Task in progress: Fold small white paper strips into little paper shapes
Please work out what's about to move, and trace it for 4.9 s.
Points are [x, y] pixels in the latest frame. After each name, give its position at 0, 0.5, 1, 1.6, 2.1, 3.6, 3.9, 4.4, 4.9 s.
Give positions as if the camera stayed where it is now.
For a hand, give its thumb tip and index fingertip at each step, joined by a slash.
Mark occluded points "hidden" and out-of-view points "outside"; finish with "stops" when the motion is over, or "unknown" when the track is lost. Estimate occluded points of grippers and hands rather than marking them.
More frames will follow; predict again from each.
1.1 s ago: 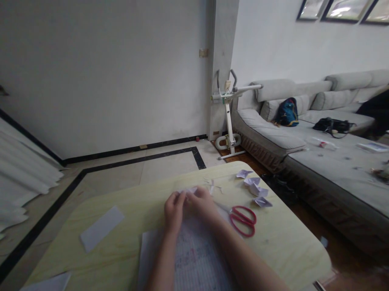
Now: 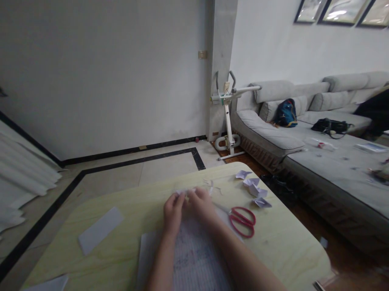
left hand: [185, 195]/[185, 200] [185, 195]/[186, 198] [182, 194]/[182, 202] [182, 195]/[183, 200] [183, 195]/[185, 198] [186, 195]/[188, 192] [187, 194]/[188, 191] [186, 195]/[187, 192] [184, 194]/[185, 192]

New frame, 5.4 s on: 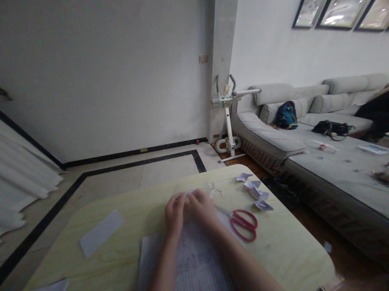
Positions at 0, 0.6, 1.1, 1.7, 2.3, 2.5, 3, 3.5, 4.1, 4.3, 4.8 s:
right hand: [190, 195]/[190, 201] [189, 194]/[190, 198] [191, 194]/[189, 197] [190, 194]/[186, 191] [191, 193]/[187, 190] [191, 193]/[188, 190] [191, 194]/[186, 194] [192, 195]/[187, 193] stops

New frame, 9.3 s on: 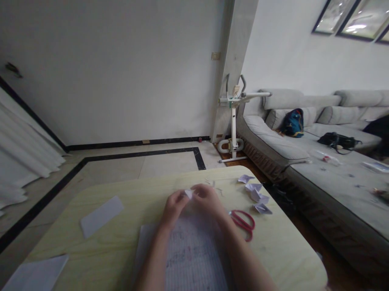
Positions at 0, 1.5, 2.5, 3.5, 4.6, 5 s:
left hand: [189, 197]/[191, 195] [182, 192]/[182, 189] [186, 193]/[187, 191] stops
right hand: [194, 195]/[191, 190] [189, 195]/[189, 189] [194, 192]/[190, 189] [195, 190]/[192, 190] [197, 190]/[194, 188] [197, 187]/[194, 186]

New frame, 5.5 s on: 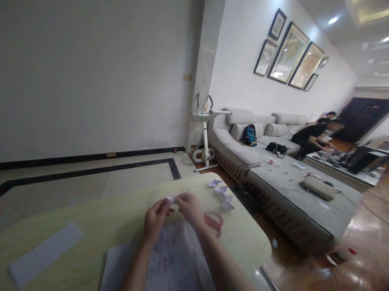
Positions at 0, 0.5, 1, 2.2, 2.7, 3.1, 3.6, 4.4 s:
folded white paper boat: [228, 206] [229, 202] [227, 202] [177, 202] [177, 201] [178, 199] [178, 201] [180, 202]
right hand: [177, 198]/[173, 202] [231, 206]/[229, 205] [227, 203]/[226, 204] [181, 203]/[178, 204] [180, 203]/[179, 204] [181, 202]/[181, 202] [182, 202]/[179, 203] [181, 201]/[179, 198]

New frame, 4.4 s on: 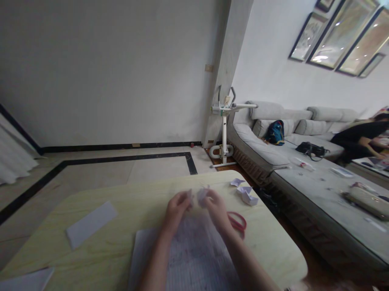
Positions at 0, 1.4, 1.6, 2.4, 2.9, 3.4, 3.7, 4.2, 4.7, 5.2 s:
small white paper being folded into a boat: [189, 195] [179, 191] [178, 191] [191, 193] [193, 193] [194, 195] stops
left hand: [192, 197]/[194, 193] [179, 193]/[179, 189] [177, 192]/[181, 189] [192, 195]/[193, 192] [191, 197]/[193, 192] [194, 198]/[194, 194] [195, 200]/[192, 196] [196, 200]/[196, 198] [193, 198]/[192, 191] [196, 200]/[194, 195]
right hand: [204, 197]/[201, 193] [205, 191]/[201, 191] [203, 193]/[201, 192] [195, 197]/[198, 196] [199, 194]/[195, 194] [200, 194]/[195, 192] [196, 198]/[195, 190] [199, 196]/[197, 188] stops

